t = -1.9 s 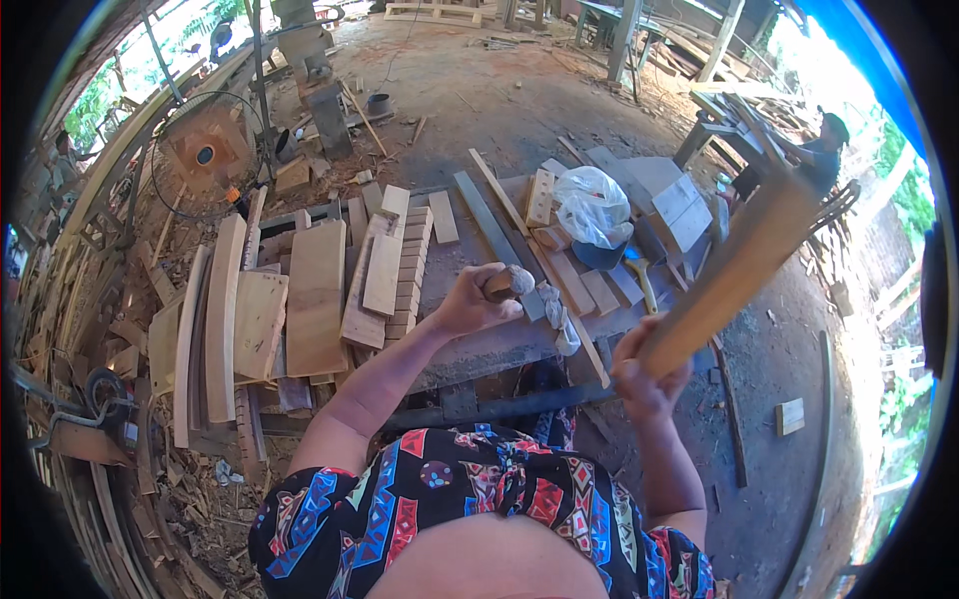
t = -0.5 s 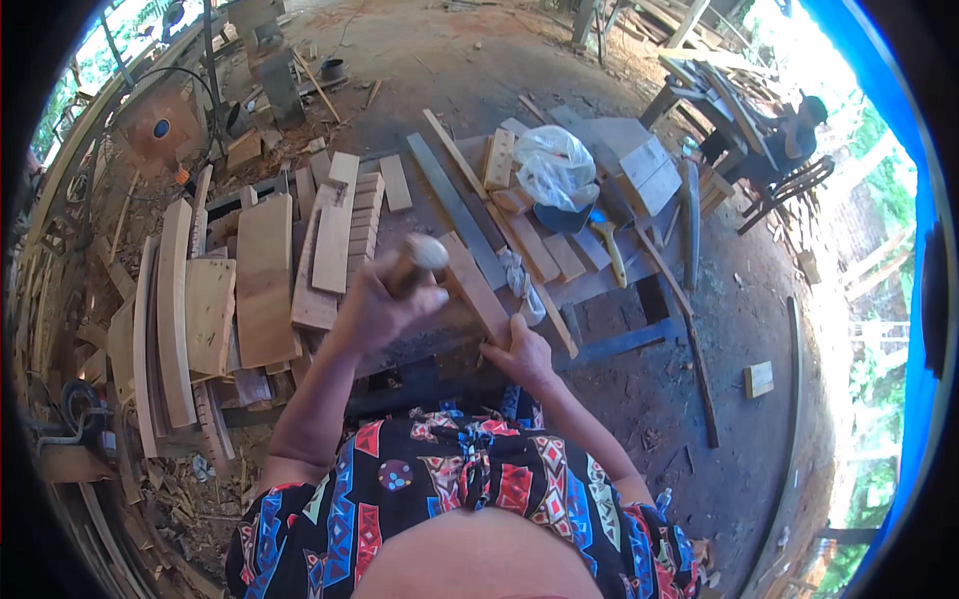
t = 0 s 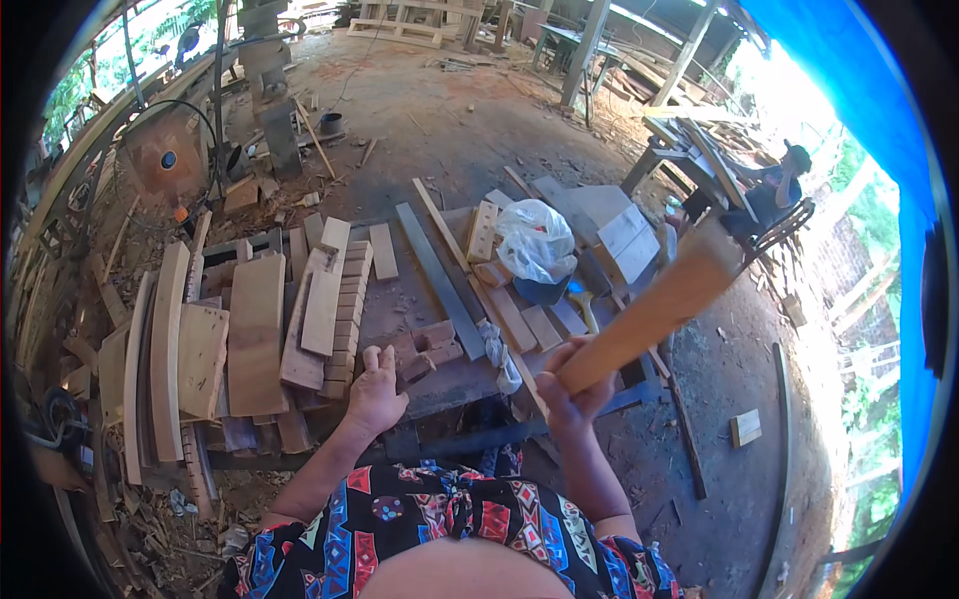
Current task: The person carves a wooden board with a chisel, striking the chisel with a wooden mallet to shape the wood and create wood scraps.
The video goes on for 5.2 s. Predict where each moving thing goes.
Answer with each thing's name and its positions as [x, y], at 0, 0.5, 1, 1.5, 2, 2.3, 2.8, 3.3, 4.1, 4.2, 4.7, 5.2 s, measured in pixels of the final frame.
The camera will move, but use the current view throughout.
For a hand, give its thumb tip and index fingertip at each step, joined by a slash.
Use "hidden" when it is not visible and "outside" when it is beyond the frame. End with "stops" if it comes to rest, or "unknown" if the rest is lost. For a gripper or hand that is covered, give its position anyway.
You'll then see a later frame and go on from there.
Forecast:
wooden-handled chisel: [411, 370] [405, 384] [399, 370] [402, 377] [405, 373] [402, 372] [403, 374] [402, 377] [374, 285] [379, 291] [390, 319] [433, 321]
long wooden block mallet: [647, 314] [490, 355] [475, 355] [477, 357] [475, 355] [475, 357] [473, 357] [472, 356] [487, 351] [497, 328] [459, 307] [479, 316]
left hand: [404, 394]/[386, 348] [397, 404]/[388, 358] [395, 393]/[390, 353] [395, 398]/[389, 357] [397, 394]/[389, 361] [395, 394]/[389, 361] [398, 396]/[389, 357] [393, 396]/[387, 353] [407, 292]/[402, 279] [403, 292]/[397, 284] [425, 325]/[415, 316] [457, 335]/[455, 321]
right hand: [536, 374]/[561, 352] [485, 411]/[501, 398] [479, 411]/[499, 401] [479, 412]/[501, 405] [479, 412]/[500, 402] [478, 413]/[499, 401] [477, 413]/[498, 401] [475, 411]/[497, 399] [489, 405]/[505, 394] [500, 384]/[513, 367] [477, 380]/[488, 358] [522, 396]/[547, 357]

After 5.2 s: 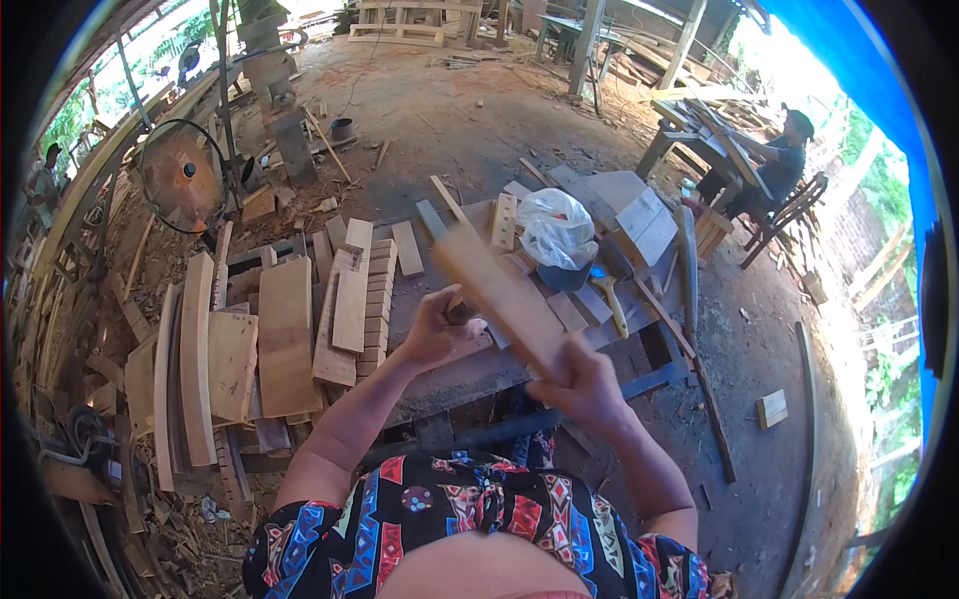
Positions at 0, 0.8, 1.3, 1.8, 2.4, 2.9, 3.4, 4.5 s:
wooden-handled chisel: [457, 313] [466, 317] [466, 317] [456, 312] [448, 311] [455, 321] [454, 316] [351, 302]
long wooden block mallet: [502, 304] [758, 312] [609, 325] [806, 380] [626, 301] [691, 339] [546, 317] [491, 352]
left hand: [481, 325]/[479, 312] [481, 333]/[478, 322] [480, 334]/[478, 320] [477, 330]/[468, 318] [467, 327]/[460, 315] [474, 332]/[472, 322] [473, 331]/[470, 319] [371, 285]/[359, 287]
right hand: [548, 379]/[570, 339] [640, 378]/[662, 338] [557, 406]/[577, 370] [687, 410]/[719, 339] [557, 397]/[576, 361] [586, 420]/[607, 375] [558, 409]/[578, 367] [500, 406]/[525, 402]

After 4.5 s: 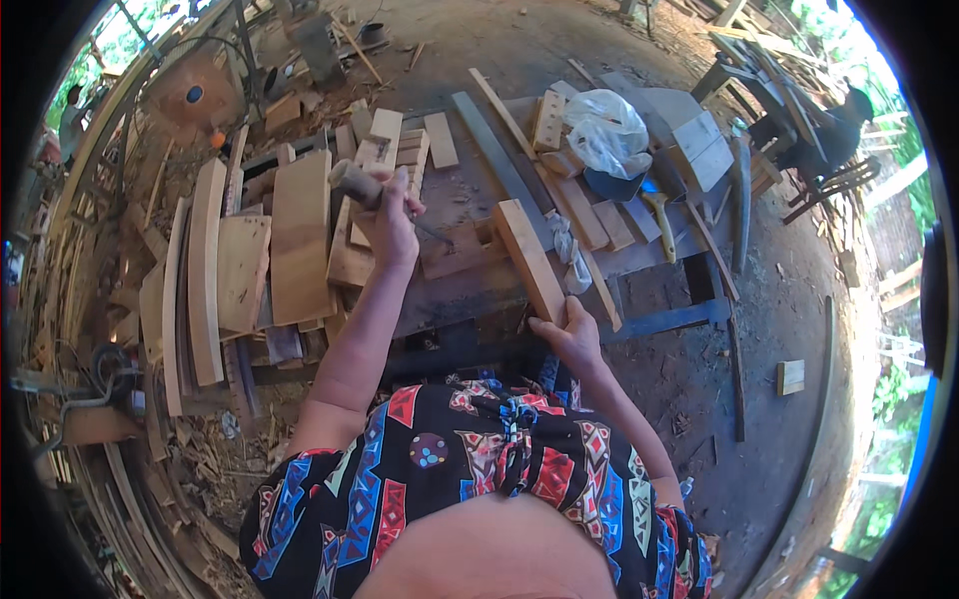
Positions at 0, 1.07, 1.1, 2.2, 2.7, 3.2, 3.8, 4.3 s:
wooden-handled chisel: [375, 196] [492, 218] [491, 213] [482, 203] [466, 218] [455, 209] [351, 209] [417, 198]
long wooden block mallet: [530, 262] [649, 193] [569, 197] [696, 188] [530, 227] [554, 196] [526, 252] [521, 253]
left hand: [398, 176]/[385, 180] [506, 225]/[499, 210] [507, 226]/[501, 212] [502, 227]/[498, 209] [500, 228]/[494, 216] [483, 220]/[474, 214] [378, 188]/[367, 192] [456, 197]/[447, 200]
right hand: [534, 323]/[561, 322] [588, 295]/[611, 253] [579, 301]/[603, 257] [623, 304]/[643, 264] [590, 317]/[610, 269] [560, 306]/[582, 278] [533, 314]/[564, 302] [530, 316]/[562, 304]

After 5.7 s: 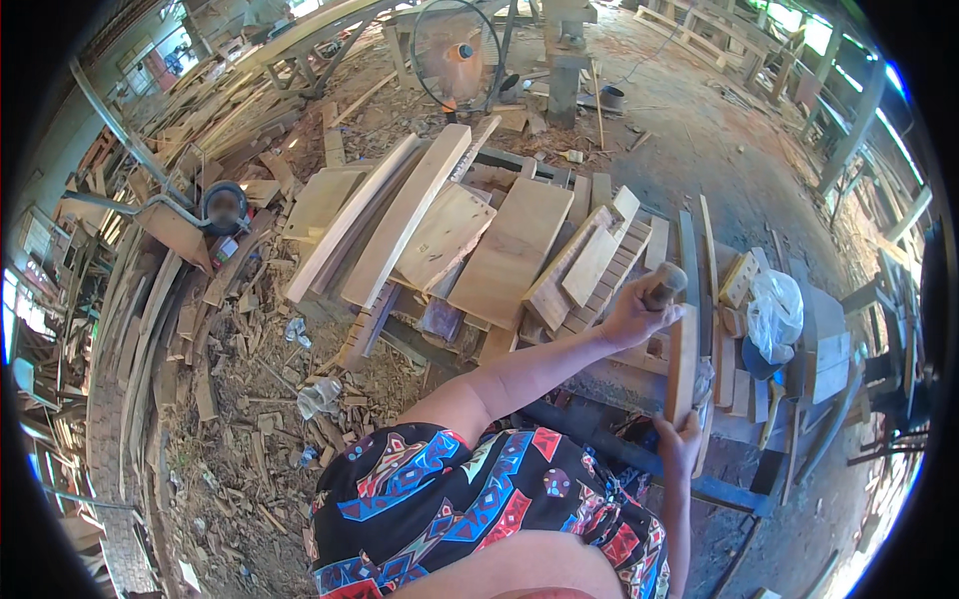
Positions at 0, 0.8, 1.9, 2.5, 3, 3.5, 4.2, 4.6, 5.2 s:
wooden-handled chisel: [661, 292] [603, 327] [580, 343] [618, 339] [626, 357] [628, 263] [668, 301] [688, 325] [693, 337]
long wooden block mallet: [682, 367] [712, 364] [736, 385] [735, 384] [738, 390] [751, 389] [768, 396] [870, 385] [744, 349]
short board with chiseled mortises: [641, 356] [643, 349] [631, 338] [645, 342] [656, 360] [681, 370] stops
left hand: [680, 314]/[675, 302] [615, 368]/[623, 337] [620, 314]/[617, 339] [606, 366]/[605, 332] [607, 368]/[626, 338] [655, 290]/[656, 272] [683, 325]/[674, 322] [691, 345]/[691, 335] [696, 357]/[692, 343]
right hand: [663, 417]/[676, 418] [684, 415]/[698, 417] [709, 426]/[730, 427] [706, 422]/[726, 430] [707, 428]/[726, 435] [719, 426]/[727, 429] [716, 448]/[728, 439] [766, 430]/[795, 405] [744, 423]/[765, 406]

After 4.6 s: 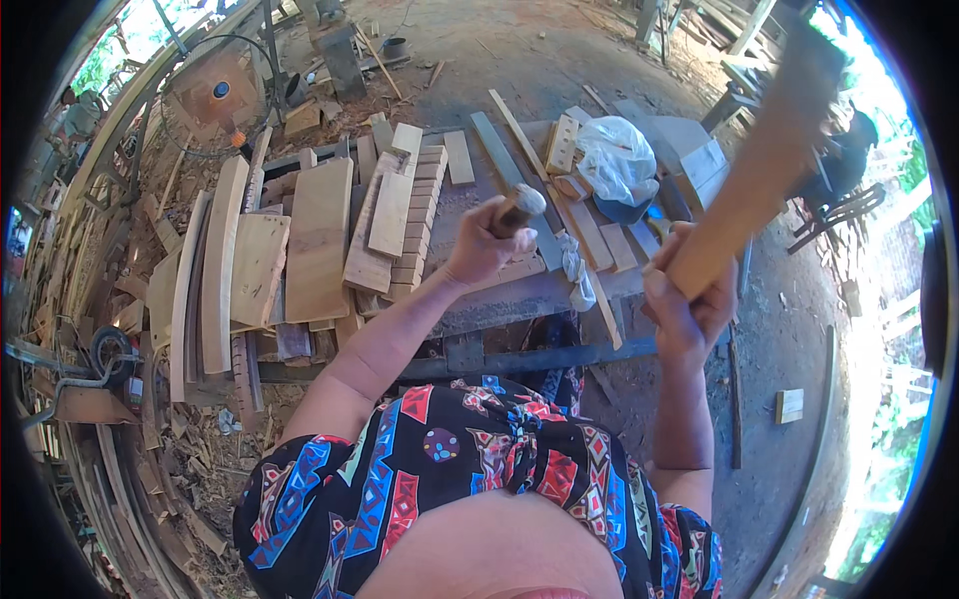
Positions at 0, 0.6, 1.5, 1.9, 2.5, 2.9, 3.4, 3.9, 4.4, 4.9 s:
wooden-handled chisel: [512, 216] [529, 223] [523, 226] [451, 232] [407, 227] [420, 219] [400, 217] [420, 220] [434, 229] [431, 231]
long wooden block mallet: [754, 172] [578, 208] [624, 199] [526, 254] [522, 252] [521, 257] [520, 253] [523, 251] [515, 117] [314, 78]
left hand: [528, 232]/[521, 222] [543, 241]/[532, 229] [537, 245]/[530, 233] [487, 234]/[475, 234] [443, 218]/[432, 221] [454, 214]/[442, 217] [439, 208]/[427, 214] [454, 217]/[442, 218] [468, 227]/[456, 228] [470, 232]/[457, 232]
right hand: [643, 279]/[666, 236] [622, 281]/[638, 252] [613, 296]/[623, 274] [532, 308]/[561, 295] [524, 309]/[556, 296] [528, 316]/[557, 302] [526, 310]/[558, 298] [529, 311]/[558, 294] [560, 230]/[583, 195] [473, 222]/[487, 145]

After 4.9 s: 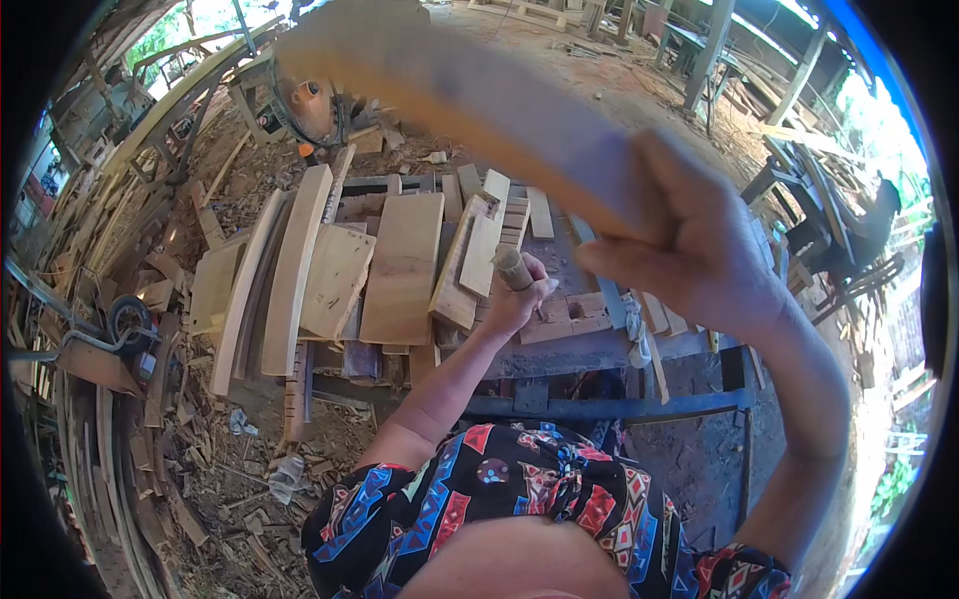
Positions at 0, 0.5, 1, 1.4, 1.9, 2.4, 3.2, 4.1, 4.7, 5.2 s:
wooden-handled chisel: [517, 277] [522, 269] [489, 298] [485, 283] [530, 256] [537, 267] [539, 268] [557, 264] [596, 281] [603, 281]
long wooden block mallet: [487, 120] [540, 177] [599, 327] [590, 324] [587, 324] [585, 324] [587, 325] [601, 317] [813, 238] [768, 304]
left hand: [552, 284]/[540, 282] [554, 279]/[545, 273] [526, 313]/[517, 304] [495, 272]/[488, 269] [566, 264]/[556, 262] [572, 277]/[562, 277] [573, 273]/[560, 278] [587, 279]/[575, 282] [603, 297]/[598, 284] [606, 300]/[608, 285]
right hand: [606, 278]/[620, 218] [605, 283]/[629, 236] [603, 378]/[630, 366] [589, 379]/[617, 369] [587, 380]/[613, 369] [584, 380]/[611, 370] [585, 382]/[611, 370] [606, 370]/[629, 359] [739, 331]/[749, 304] [695, 354]/[705, 334]

